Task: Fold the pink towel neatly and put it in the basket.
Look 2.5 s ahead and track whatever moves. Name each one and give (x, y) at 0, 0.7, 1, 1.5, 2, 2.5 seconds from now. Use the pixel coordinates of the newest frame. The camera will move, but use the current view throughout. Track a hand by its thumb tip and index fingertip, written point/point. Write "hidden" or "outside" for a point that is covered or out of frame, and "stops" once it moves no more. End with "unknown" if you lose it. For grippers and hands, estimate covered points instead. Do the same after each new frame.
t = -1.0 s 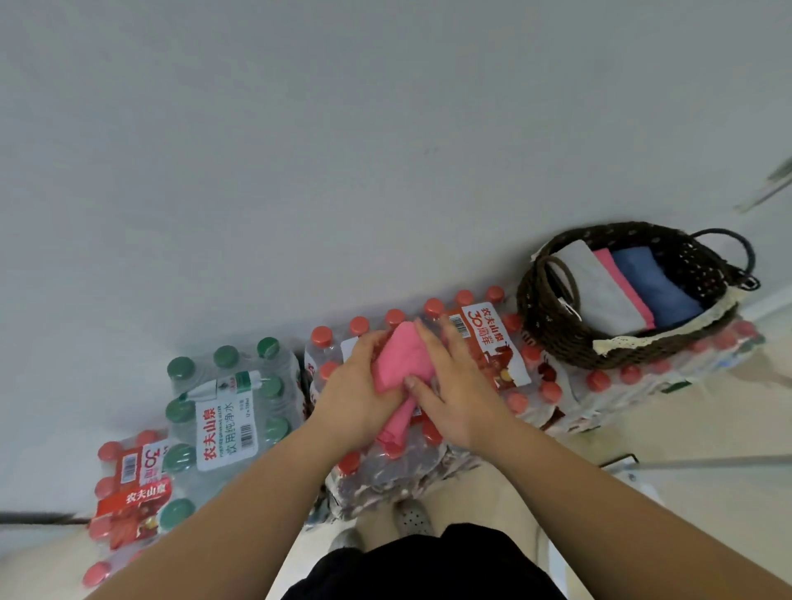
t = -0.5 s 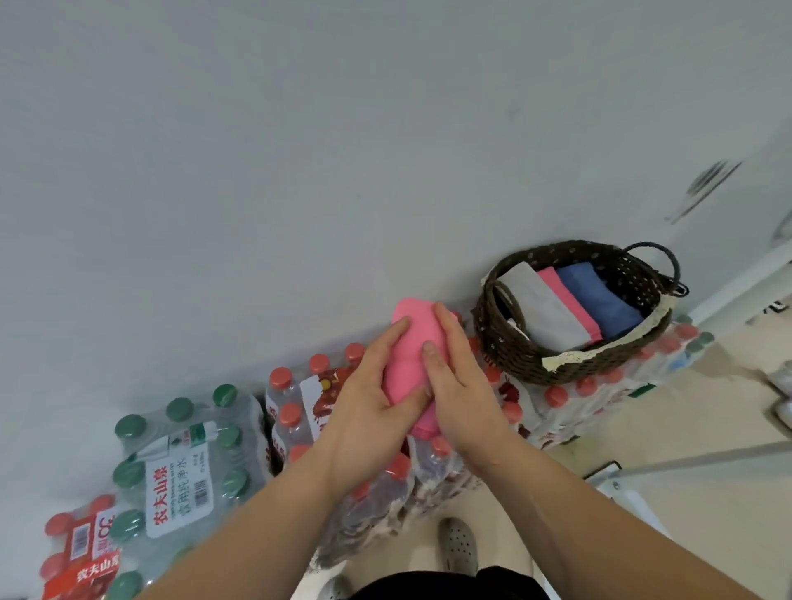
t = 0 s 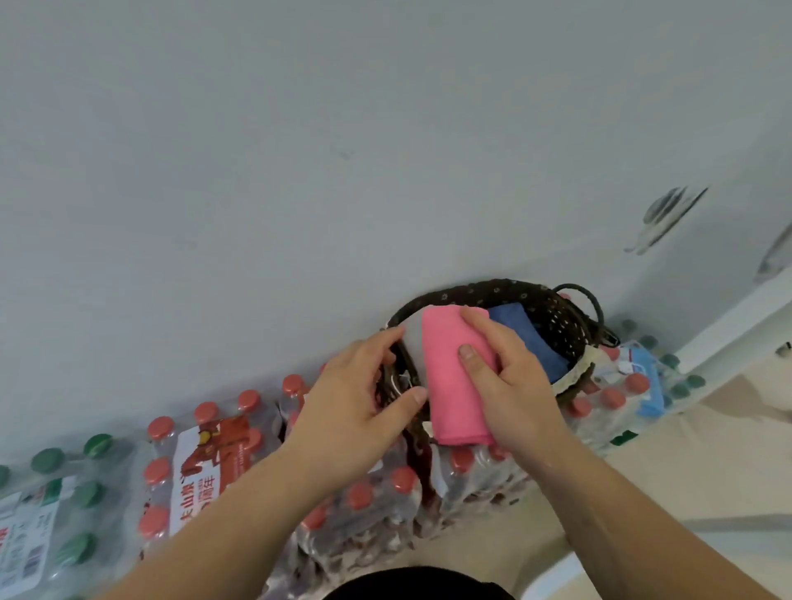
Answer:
folded pink towel: (455, 375) (474, 348) stops
left hand: (424, 388)/(407, 325) (472, 373)/(442, 315) (470, 375)/(442, 317) (480, 372)/(443, 318) (471, 375)/(443, 319) (473, 371)/(442, 318)
right hand: (462, 343)/(462, 305) (478, 326)/(462, 306) (474, 328)/(461, 303) (469, 367)/(457, 315) (463, 373)/(451, 313) (461, 370)/(449, 314)

